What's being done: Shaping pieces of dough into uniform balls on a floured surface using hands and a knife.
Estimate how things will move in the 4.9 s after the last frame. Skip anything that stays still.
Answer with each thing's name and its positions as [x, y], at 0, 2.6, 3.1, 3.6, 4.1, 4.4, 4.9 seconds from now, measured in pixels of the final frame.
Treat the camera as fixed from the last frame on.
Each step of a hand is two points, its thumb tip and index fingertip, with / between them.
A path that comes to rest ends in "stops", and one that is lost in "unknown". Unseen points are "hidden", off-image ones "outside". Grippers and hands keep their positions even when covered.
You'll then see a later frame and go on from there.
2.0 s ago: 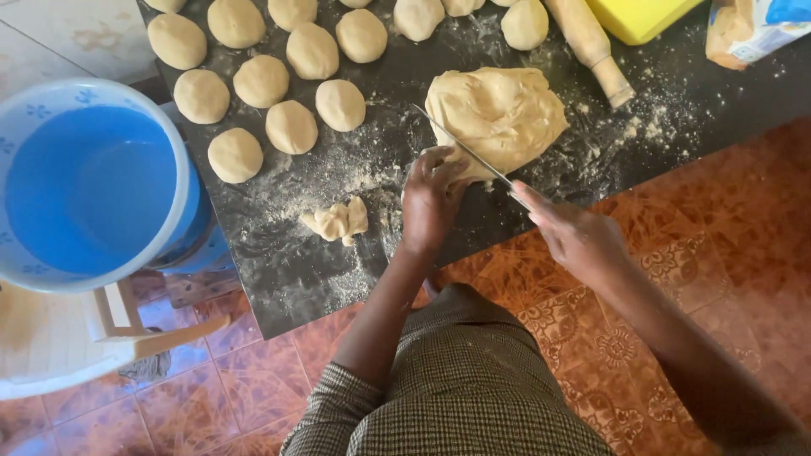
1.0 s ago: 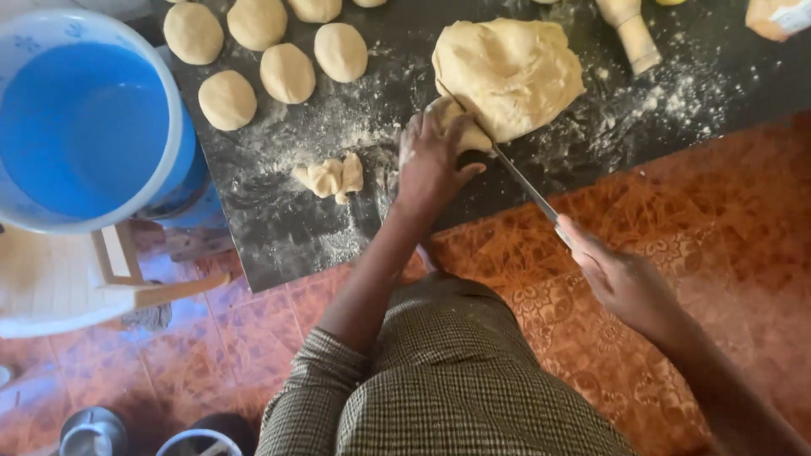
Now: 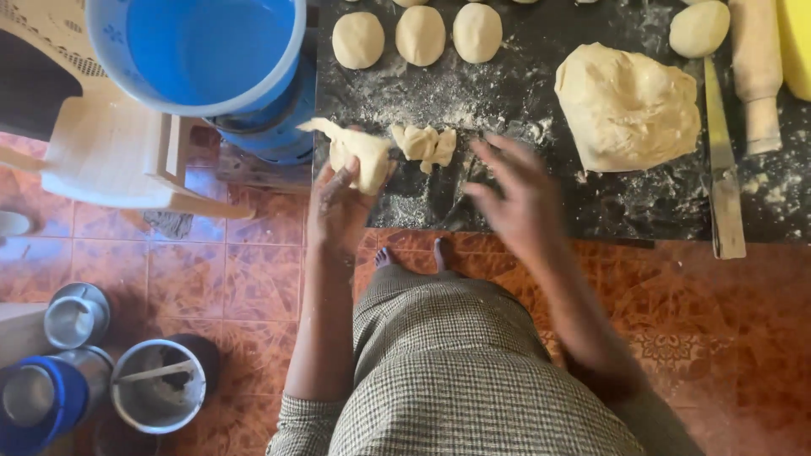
portion of dough: [359, 156] [333, 146] [507, 137] [476, 166] [501, 160] [488, 155] [429, 146]
left hand: [362, 162]/[353, 134] [296, 150]/[316, 114] [473, 152]/[451, 108] [478, 195]/[466, 120] [505, 205]/[511, 107] [487, 167]/[495, 116] [434, 165]/[424, 132]

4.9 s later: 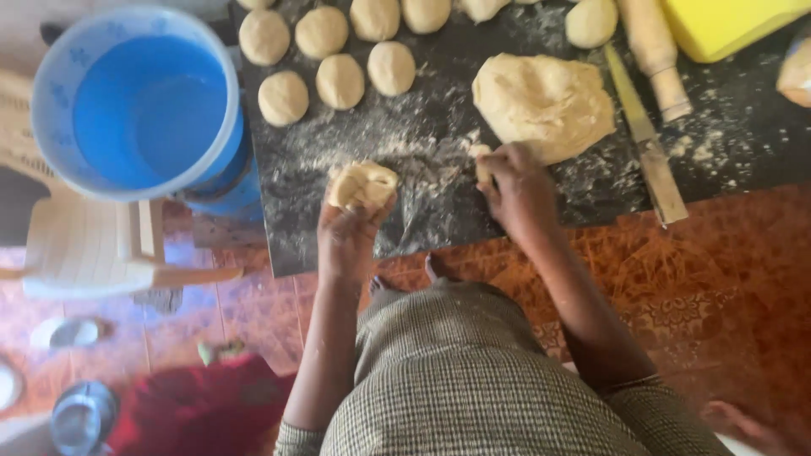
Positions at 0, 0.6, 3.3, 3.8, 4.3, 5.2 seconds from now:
portion of dough: [362, 187] [478, 166] [538, 233] [527, 235] [487, 198] [519, 190]
left hand: [370, 203]/[356, 175] [492, 183]/[505, 142] [519, 243]/[537, 206] [517, 261]/[522, 206] [482, 216]/[497, 166] [503, 197]/[519, 149]
right hand: [483, 188]/[483, 168] [495, 180]/[494, 164] [524, 235]/[571, 186] [514, 233]/[562, 185] [475, 198]/[476, 154] [512, 231]/[545, 154]

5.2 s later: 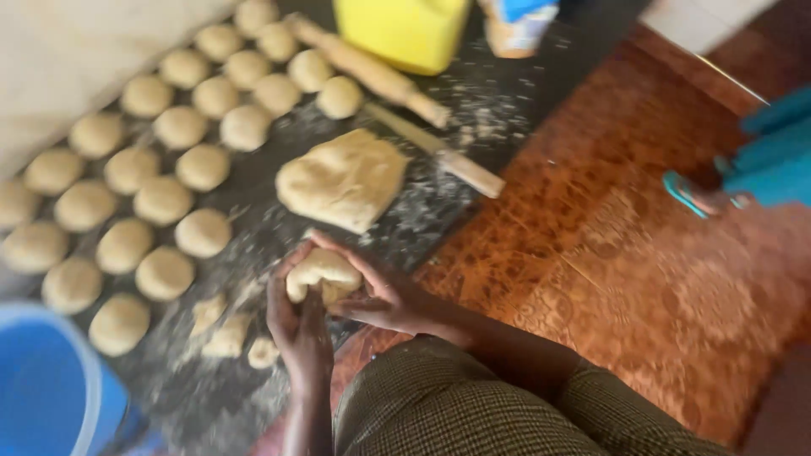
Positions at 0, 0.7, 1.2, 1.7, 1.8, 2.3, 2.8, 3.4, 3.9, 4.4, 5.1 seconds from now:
portion of dough: [323, 276] [414, 248] [393, 263] [404, 247] [466, 191] [367, 241] [320, 295] [309, 304] [303, 297] [298, 288] [311, 295]
left hand: [319, 287]/[302, 247] [398, 276]/[387, 244] [365, 295]/[354, 259] [294, 304]/[297, 318] [290, 313]/[297, 319] [306, 276]/[301, 254] [330, 327]/[303, 282] [312, 305]/[300, 282] [307, 295]/[294, 269] [306, 306]/[276, 269] [298, 298]/[302, 266]
right hand: [338, 312]/[321, 239] [411, 270]/[405, 220] [373, 304]/[355, 230] [390, 269]/[387, 240] [440, 213]/[440, 183] [380, 218]/[356, 210] [324, 297]/[300, 258] [317, 310]/[287, 271] [322, 315]/[290, 264] [319, 283]/[301, 246] [322, 304]/[300, 259]

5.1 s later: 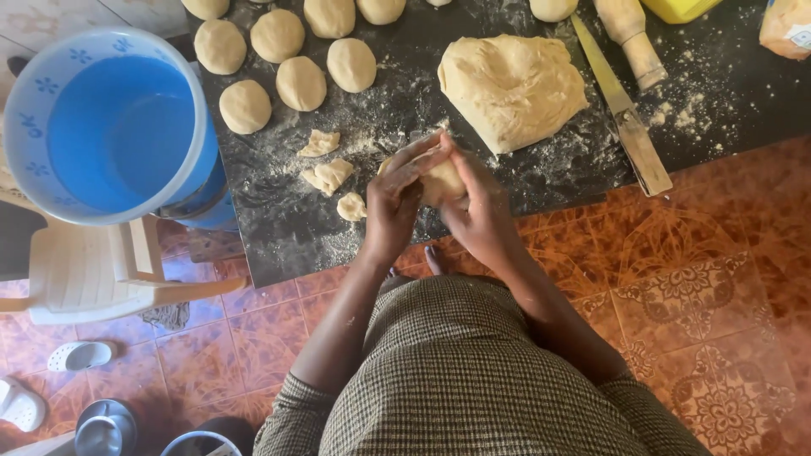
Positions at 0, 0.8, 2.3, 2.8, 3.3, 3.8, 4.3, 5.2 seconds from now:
portion of dough: [437, 180] [445, 184] [399, 175] [411, 177] [401, 36] [416, 43] stops
lumpy dough scrap: [327, 176] [327, 176] [327, 176] [327, 176] [327, 176] [334, 169] [350, 156] [311, 194]
small rounded dough scrap: [351, 206] [351, 206] [351, 206] [351, 206] [351, 206] [349, 210] [362, 187] hidden
left hand: [422, 175]/[454, 146] [448, 204]/[442, 138] [332, 144]/[390, 110] [361, 146]/[405, 105] [257, 188]/[244, 147] [341, 185]/[333, 164] [342, 169]/[350, 142] [294, 203]/[296, 173]
right hand: [435, 195]/[442, 139] [448, 200]/[443, 155] [423, 279]/[413, 178] [391, 210]/[391, 158] [381, 57]/[393, 10] [355, 214]/[348, 200] [368, 192]/[364, 179] [316, 152]/[309, 147]

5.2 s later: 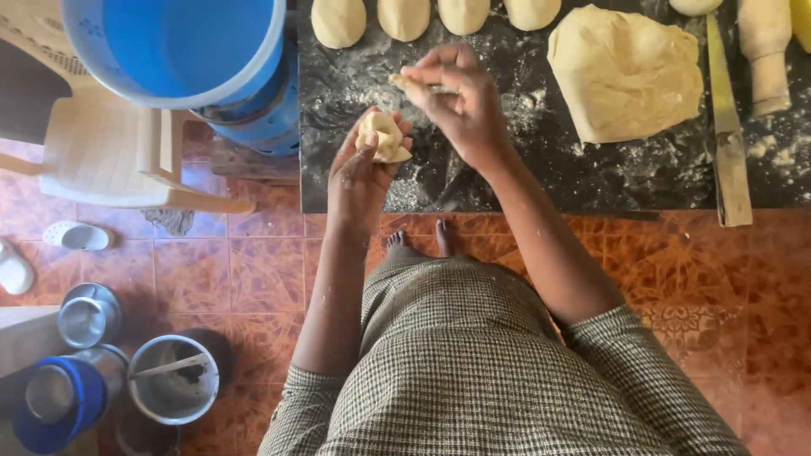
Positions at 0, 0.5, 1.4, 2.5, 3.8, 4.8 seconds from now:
knife with wooden handle: [726, 122] [726, 122] [749, 56] [618, 145] [747, 138] [749, 123]
large lump of dough: [623, 72] [623, 72] [624, 91] [647, 104] stops
portion of dough: hidden hidden hidden hidden [312, 146] [457, 104]
lumpy dough scrap: [381, 136] [347, 135] stops
flat dough scrap: [408, 84] [373, 134] stops
left hand: [374, 139]/[377, 109] [431, 115]/[422, 88] [619, 88]/[611, 52] [572, 143]/[574, 95] [288, 159]/[306, 116] [408, 124]/[362, 68]
right hand: [410, 91]/[404, 83] [650, 150]/[686, 127] [663, 97]/[693, 77] [602, 202]/[618, 152] [736, 193]/[769, 166] [453, 108]/[455, 67]

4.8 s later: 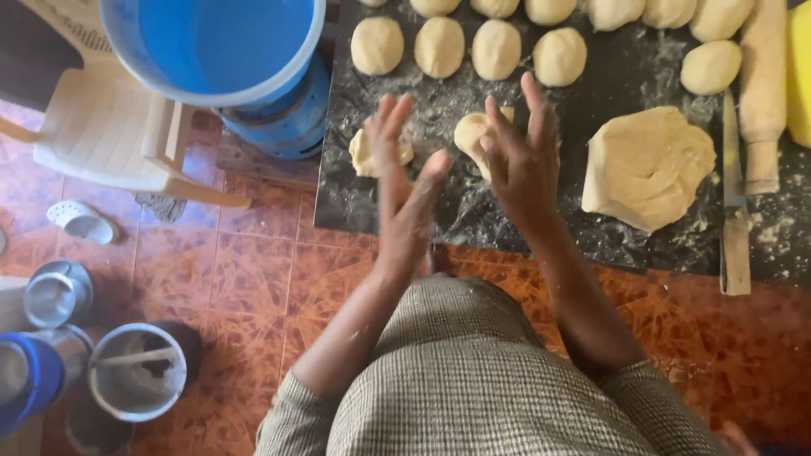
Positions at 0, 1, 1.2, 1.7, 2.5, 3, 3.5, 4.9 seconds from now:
portion of dough: [482, 137] [493, 151] [503, 138] [477, 166] [501, 164] [503, 171] [494, 184] [502, 186]
left hand: [444, 154]/[407, 95] [497, 170]/[468, 135] [483, 149]/[463, 123] [473, 177]/[473, 152] [516, 203]/[502, 127] [511, 211]/[497, 130] [502, 208]/[496, 149] [505, 202]/[512, 138]
right hand: [477, 140]/[484, 102] [513, 152]/[512, 105] [512, 158]/[520, 115] [480, 179]/[477, 156] [503, 173]/[506, 130] [515, 181]/[527, 143] [489, 200]/[515, 145] [499, 184]/[498, 153]

